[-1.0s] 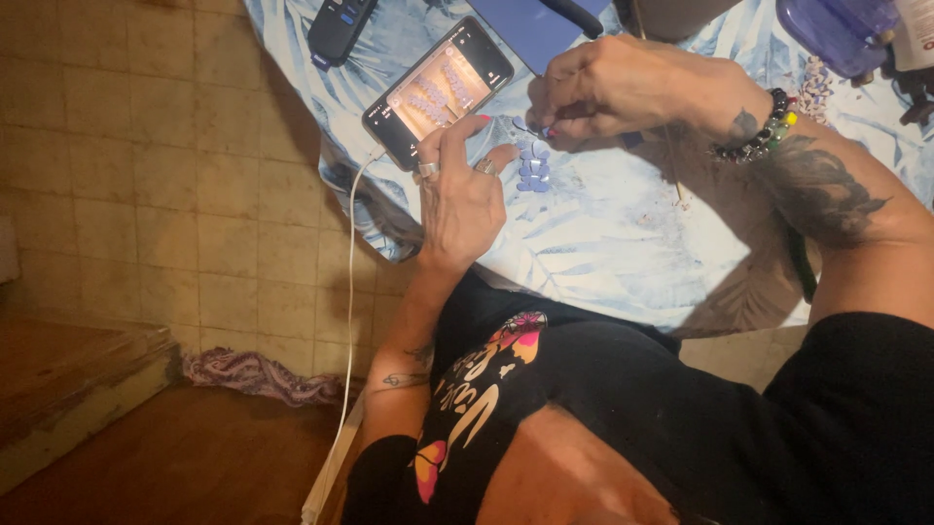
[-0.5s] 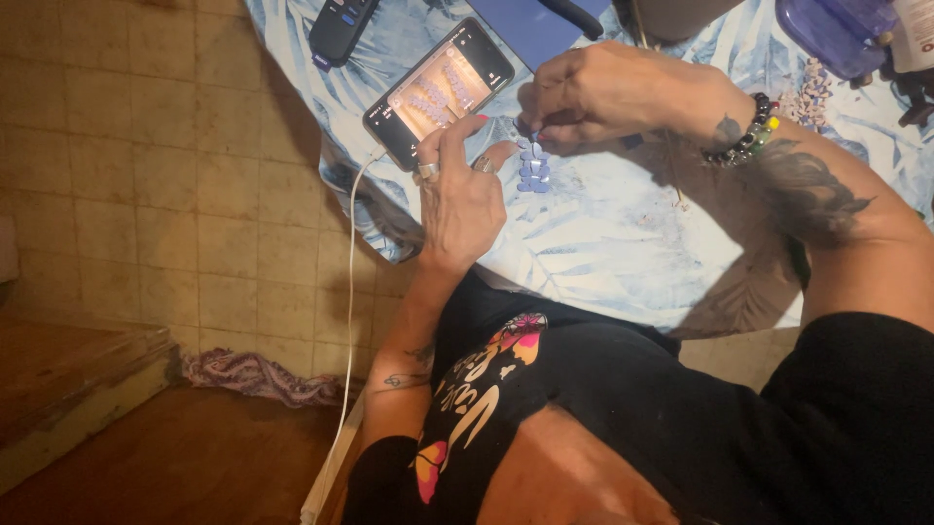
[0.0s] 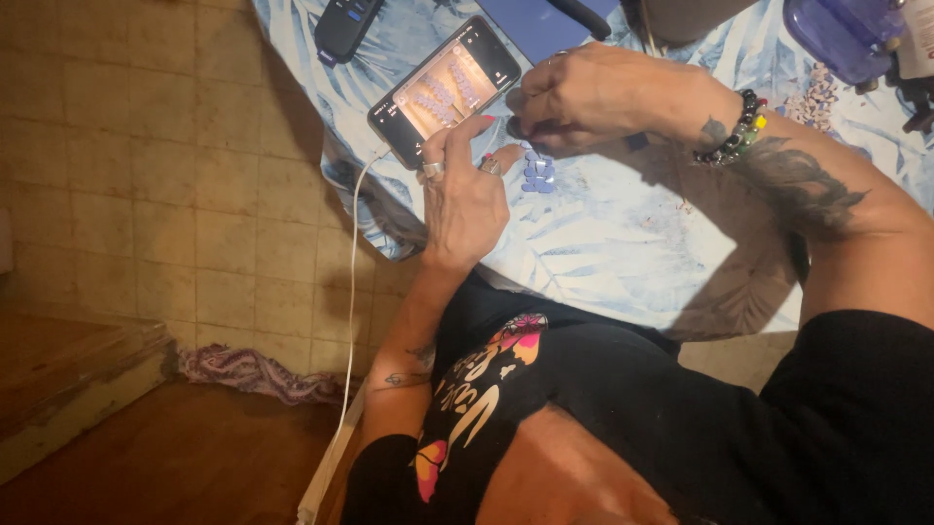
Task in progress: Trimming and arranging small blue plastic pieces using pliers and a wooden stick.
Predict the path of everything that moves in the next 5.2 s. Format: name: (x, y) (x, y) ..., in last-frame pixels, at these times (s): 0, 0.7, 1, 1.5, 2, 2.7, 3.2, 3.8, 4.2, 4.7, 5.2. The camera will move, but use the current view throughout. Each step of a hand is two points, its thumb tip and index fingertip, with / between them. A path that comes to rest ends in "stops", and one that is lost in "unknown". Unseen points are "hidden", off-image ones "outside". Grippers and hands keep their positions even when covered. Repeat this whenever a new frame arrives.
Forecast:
left hand: (493, 164)/(522, 155) (475, 171)/(507, 150) (478, 176)/(513, 151) (480, 175)/(515, 153) (478, 175)/(513, 151) (478, 171)/(512, 149) stops
right hand: (535, 142)/(528, 129) (539, 143)/(529, 135) (538, 144)/(531, 132) (548, 146)/(538, 133) (549, 140)/(536, 135) (545, 149)/(538, 138) (573, 101)/(562, 87) (559, 146)/(566, 124) (562, 130)/(559, 117) (564, 148)/(554, 131) (563, 146)/(555, 134)

